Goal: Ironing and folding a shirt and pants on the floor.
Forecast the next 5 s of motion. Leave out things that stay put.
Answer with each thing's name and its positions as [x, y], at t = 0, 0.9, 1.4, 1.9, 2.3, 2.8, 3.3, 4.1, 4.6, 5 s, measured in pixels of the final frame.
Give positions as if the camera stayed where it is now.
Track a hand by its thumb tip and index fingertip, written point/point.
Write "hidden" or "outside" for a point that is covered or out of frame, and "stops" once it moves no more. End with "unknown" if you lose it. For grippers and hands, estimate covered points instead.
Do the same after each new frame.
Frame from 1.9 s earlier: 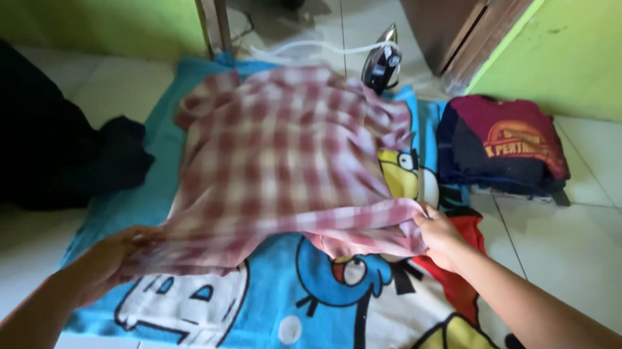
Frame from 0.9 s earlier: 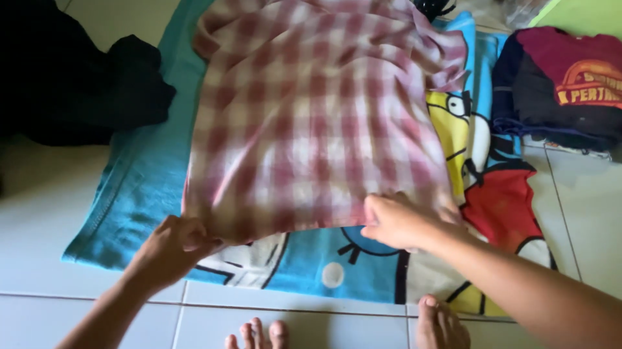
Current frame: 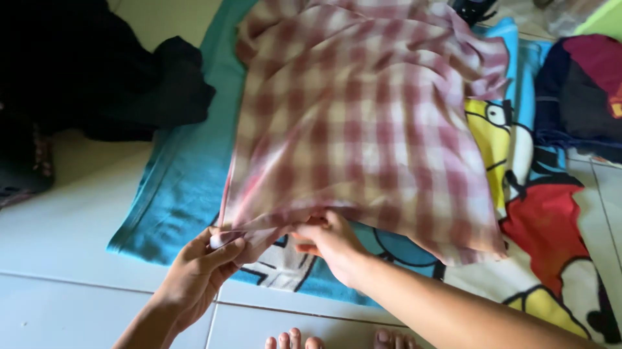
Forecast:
red and white plaid shirt: [358, 118] [358, 134] [360, 143] [350, 145] [352, 143] [348, 146] [348, 146] [353, 150] [354, 141] [357, 146]
left hand: [233, 238]/[239, 228] [230, 248]/[221, 259] [278, 260]/[253, 255] [382, 252]/[381, 240] [382, 243]/[384, 221] [387, 244]/[380, 231] [388, 264]/[379, 246] [335, 239]/[337, 220] [273, 199]/[242, 180] [250, 221]/[211, 205]
right hand: [294, 228]/[303, 225] [355, 250]/[363, 250] [400, 251]/[419, 249] [471, 239]/[489, 218] [490, 225]/[490, 215] [490, 235]/[497, 218] [497, 223]/[473, 219] [508, 270]/[505, 266] [484, 205]/[496, 208] [479, 219]/[505, 223]

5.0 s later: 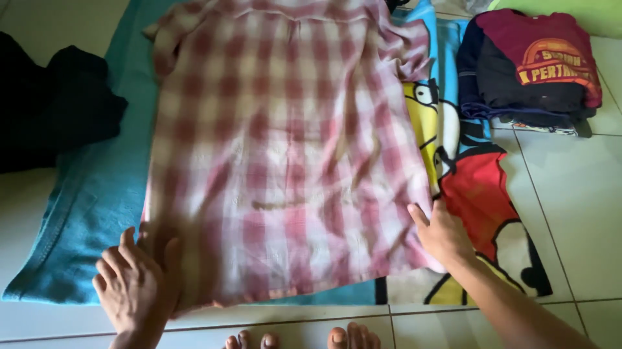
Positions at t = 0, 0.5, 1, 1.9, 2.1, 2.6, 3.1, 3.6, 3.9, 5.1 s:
red and white plaid shirt: [287, 145] [302, 148] [302, 148] [302, 148] [302, 148] [307, 143] [287, 139] [296, 114] [296, 118] [294, 122]
left hand: [174, 241]/[125, 229] [222, 206]/[205, 168] [233, 155]/[217, 125] [222, 75]/[216, 49] [229, 54]/[216, 31] [160, 12]/[147, 16] outside/[116, 15] outside [100, 24]/[101, 29] outside
right hand: [415, 205]/[439, 205] [359, 202]/[372, 173] [346, 152]/[350, 128] [251, 65]/[247, 40] [249, 53]/[243, 29] [239, 32]/[229, 6] outside outside outside outside

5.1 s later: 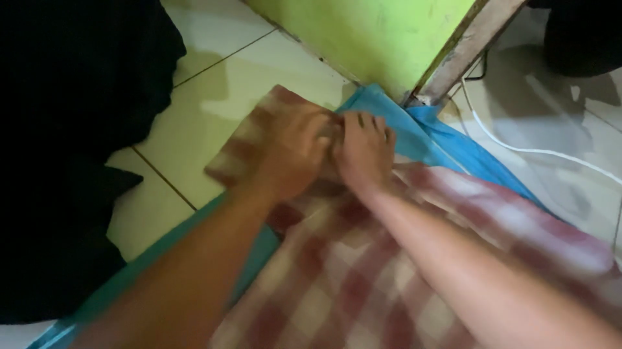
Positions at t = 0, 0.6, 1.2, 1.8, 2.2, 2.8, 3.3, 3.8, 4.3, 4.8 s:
red and white plaid shirt: [379, 296] [357, 310] [357, 310] outside outside outside outside outside outside outside
left hand: [311, 138]/[305, 114] [312, 167]/[294, 136] [452, 298]/[446, 253] outside/[528, 343] outside outside outside outside outside outside
right hand: [339, 137]/[340, 119] [353, 160]/[360, 139] outside outside outside outside outside outside outside outside

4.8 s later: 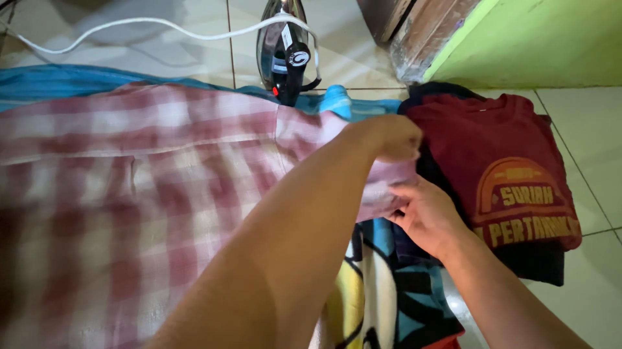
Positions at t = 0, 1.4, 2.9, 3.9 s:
red and white plaid shirt: [141, 252] [150, 242] [132, 270] [165, 260]
left hand: [411, 159]/[407, 155] [387, 144]/[386, 128] outside outside
right hand: [395, 186]/[393, 175] [390, 205]/[390, 213] [205, 140]/[230, 105] [239, 94]/[257, 93]

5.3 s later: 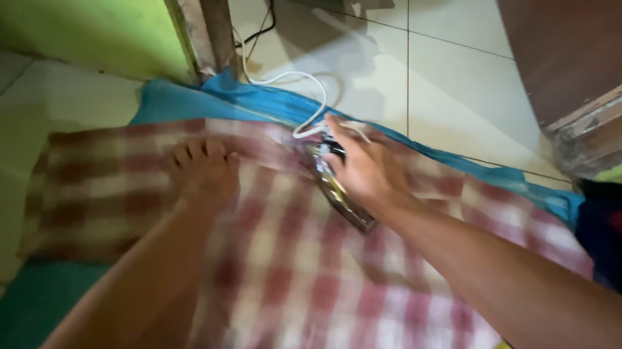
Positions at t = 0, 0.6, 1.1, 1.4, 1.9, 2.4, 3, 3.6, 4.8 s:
black and chrome clothes iron: [342, 179] [410, 181] [345, 174] [420, 150] [451, 151] [469, 162] [454, 165] [392, 168] [412, 145]
left hand: [235, 160]/[216, 149] [239, 168]/[223, 144] [250, 167]/[247, 136] [277, 178]/[281, 149] [342, 172]/[344, 144] [356, 185]/[362, 158] [359, 169]/[346, 131] [292, 146]/[286, 120] [272, 137]/[275, 117]
right hand: [327, 160]/[333, 116] [394, 149]/[408, 116] [334, 149]/[334, 109] [405, 122]/[416, 89] [440, 121]/[454, 85] [456, 129]/[473, 93] [446, 134]/[462, 98] [382, 141]/[387, 107] [402, 119]/[410, 98]

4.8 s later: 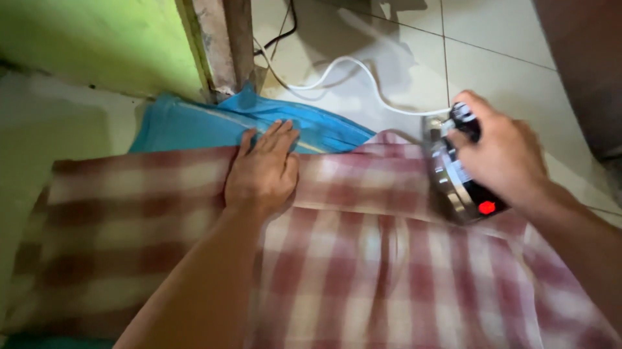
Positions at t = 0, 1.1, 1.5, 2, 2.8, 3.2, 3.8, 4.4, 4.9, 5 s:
black and chrome clothes iron: [462, 167] [394, 193] [476, 162] [435, 182] [431, 187] [422, 182] [430, 187] [426, 198] [427, 174] [418, 192]
left hand: [293, 158]/[294, 134] [289, 160]/[292, 136] [293, 160]/[291, 133] [290, 159]/[290, 132] [291, 161]/[287, 147] [292, 159]/[290, 151] [292, 157]/[287, 143] [292, 159]/[292, 129] stops
right hand: [451, 137]/[460, 111] [383, 158]/[387, 117] [458, 130]/[461, 101] [419, 150]/[419, 112] [412, 156]/[413, 119] [398, 142]/[393, 105] [412, 143]/[413, 106] [413, 157]/[413, 122] [420, 136]/[418, 100] [409, 150]/[408, 113]

